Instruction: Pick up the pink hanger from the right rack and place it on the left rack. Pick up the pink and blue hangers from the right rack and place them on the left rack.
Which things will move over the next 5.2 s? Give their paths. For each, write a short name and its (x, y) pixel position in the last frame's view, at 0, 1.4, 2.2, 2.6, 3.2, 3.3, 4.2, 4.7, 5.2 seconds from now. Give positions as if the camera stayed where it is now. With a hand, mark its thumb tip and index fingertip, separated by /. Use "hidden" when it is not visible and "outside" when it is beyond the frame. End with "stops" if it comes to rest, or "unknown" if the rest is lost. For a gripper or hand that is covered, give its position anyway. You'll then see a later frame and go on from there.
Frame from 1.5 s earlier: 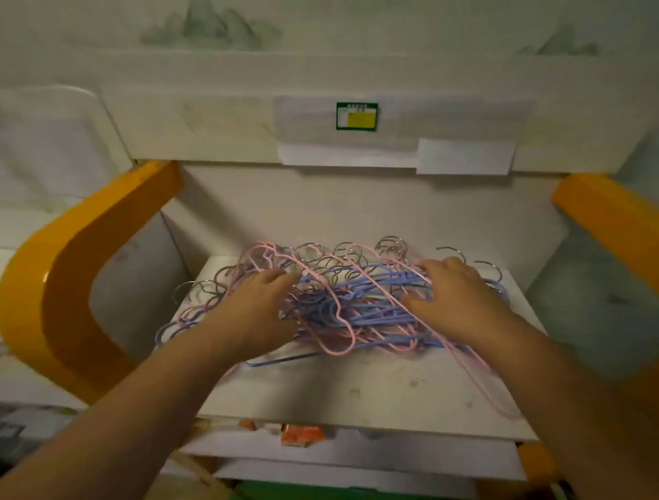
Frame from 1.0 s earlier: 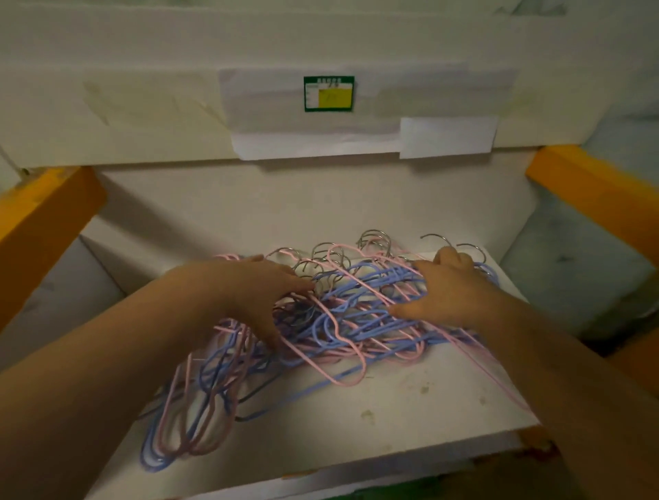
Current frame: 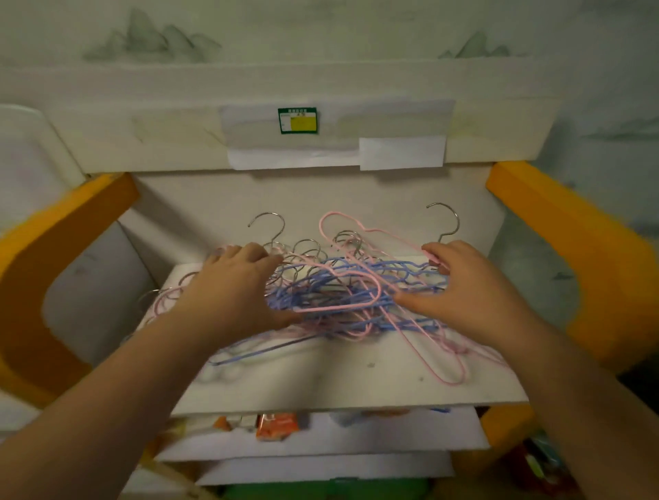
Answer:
pink hanger: (266, 289) outside outside outside outside stops
pink hanger: (422, 283) outside outside outside outside outside outside stops
left hand: (305, 319)/(285, 258) outside outside outside outside outside outside outside outside
right hand: (394, 299)/(420, 247) outside outside outside outside outside outside outside outside

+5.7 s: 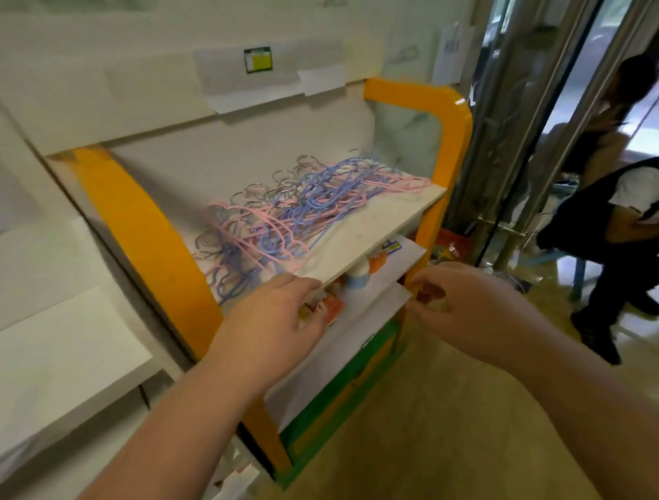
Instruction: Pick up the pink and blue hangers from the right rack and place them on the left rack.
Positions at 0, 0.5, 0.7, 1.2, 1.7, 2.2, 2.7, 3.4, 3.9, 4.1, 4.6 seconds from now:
pink hanger: (242, 239) (242, 239) (242, 239) (242, 239) (242, 239) (252, 246) (254, 241) (268, 260) (279, 441) outside outside
blue hanger: hidden hidden (349, 171) (350, 172) (353, 160) (352, 158) (353, 159) (340, 163) (344, 211) (316, 285) outside
left hand: (329, 306)/(326, 274) (331, 224)/(324, 206) (328, 215)/(319, 206) (341, 216)/(320, 206) (336, 219)/(308, 208) (282, 220)/(247, 237) (274, 216)/(242, 226) (297, 230)/(247, 243) (344, 393)/(214, 394) outside outside
right hand: (403, 304)/(399, 281) (380, 202)/(379, 189) (367, 190)/(362, 176) (352, 190)/(324, 172) (357, 180)/(336, 158) (358, 185)/(334, 162) (358, 184)/(332, 163) (341, 186)/(319, 158) (352, 253)/(313, 197) (341, 338)/(275, 258) outside

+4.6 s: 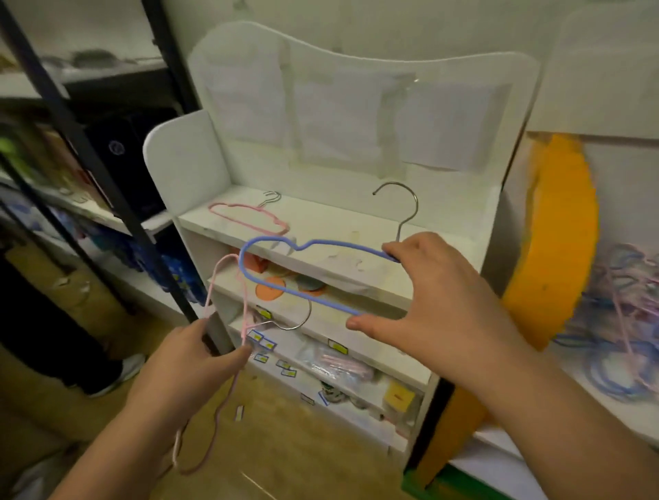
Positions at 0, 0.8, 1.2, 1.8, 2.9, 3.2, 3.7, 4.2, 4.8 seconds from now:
pink hanger: (218, 345) (239, 220) (238, 225) (241, 224) (244, 213) (245, 214) (248, 214) (248, 214) hidden
blue hanger: (376, 287) (361, 238) (355, 245) (355, 248) (358, 250) (358, 251) (361, 251) stops
left hand: (258, 342)/(234, 332) (254, 213)/(240, 211) (260, 214)/(234, 223) (239, 230)/(272, 210) (248, 228)/(265, 206) (251, 227)/(265, 205) (257, 213)/(270, 198) (336, 236)/(349, 212) outside/(657, 492)
right hand: (344, 326)/(374, 239) (331, 244)/(360, 222) (331, 250)/(357, 228) (336, 248)/(355, 227) (334, 248)/(359, 233) (334, 249)/(358, 234) (342, 250)/(362, 229) (402, 272)/(435, 254) outside

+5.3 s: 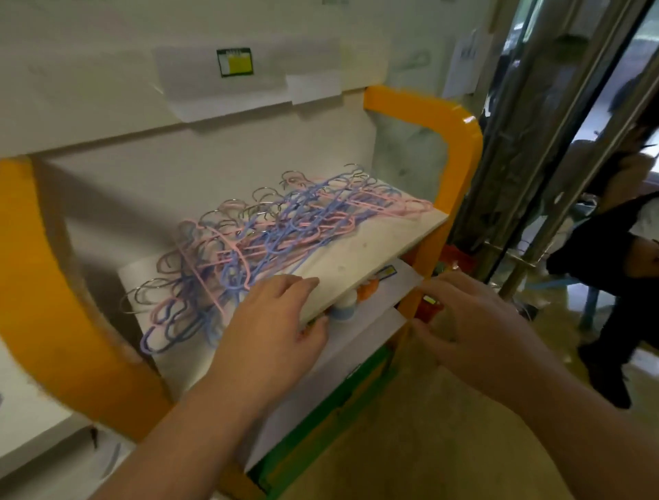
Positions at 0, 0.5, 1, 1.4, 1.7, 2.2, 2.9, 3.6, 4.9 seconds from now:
pink hanger: (211, 268) (211, 268) (211, 268) (211, 268) (211, 268) (211, 268) (211, 268) (222, 275) (229, 251)
blue hanger: hidden (335, 198) (330, 194) (328, 194) (330, 192) (336, 184) (328, 184) (324, 194) (345, 191)
left hand: (326, 318)/(318, 277) (308, 245)/(301, 226) (307, 230)/(290, 211) (303, 233)/(285, 213) (303, 235)/(284, 216) (301, 234)/(284, 214) (197, 308)/(207, 254) (213, 271)/(227, 247) (210, 266)/(246, 222)
right hand: (409, 324)/(405, 284) (368, 230)/(363, 210) (324, 223)/(291, 195) (324, 221)/(288, 198) (333, 215)/(300, 192) (339, 203)/(309, 182) (334, 206)/(305, 180) (332, 225)/(305, 193) (339, 221)/(332, 185)

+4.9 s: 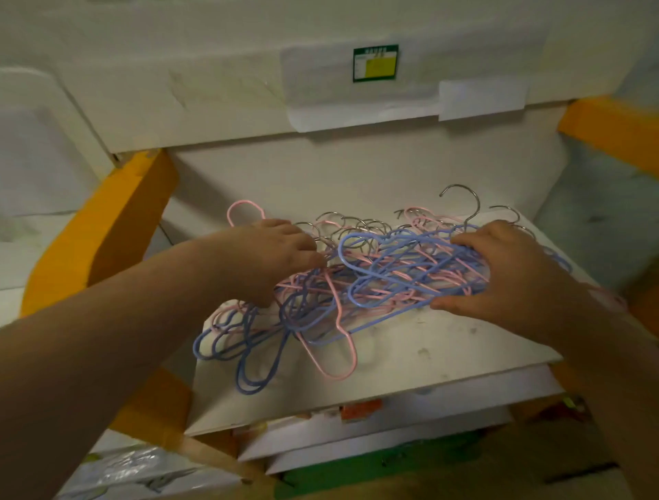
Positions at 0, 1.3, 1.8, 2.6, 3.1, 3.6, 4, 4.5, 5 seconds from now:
pink hanger: (297, 283) (323, 314) (350, 493) hidden outside outside outside outside outside
blue hanger: (458, 268) (462, 272) (468, 286) outside outside (2, 345) (9, 351) (35, 346) (67, 343)
left hand: (270, 295)/(325, 257) (324, 354)/(335, 275) outside/(342, 390) unknown
right hand: (432, 306)/(449, 242) (442, 305)/(458, 254) (466, 352)/(467, 265) unknown

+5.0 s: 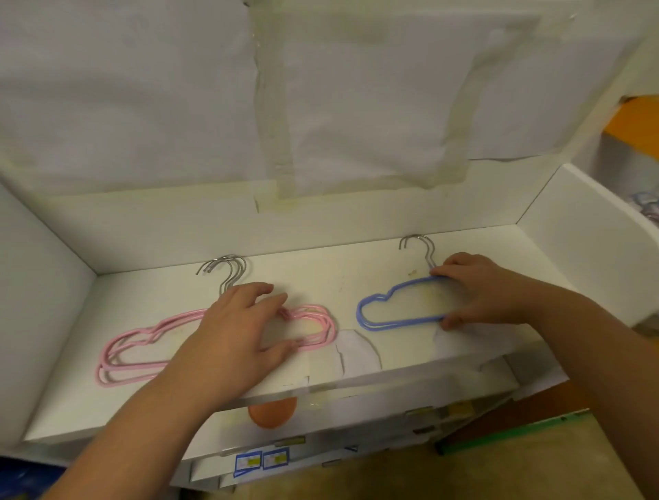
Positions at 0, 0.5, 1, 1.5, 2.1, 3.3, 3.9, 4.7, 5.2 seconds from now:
left hand: (297, 343)/(286, 302) (412, 347)/(387, 293) outside outside outside outside outside outside outside
right hand: (437, 323)/(428, 266) (547, 346)/(545, 294) outside outside outside outside outside outside outside

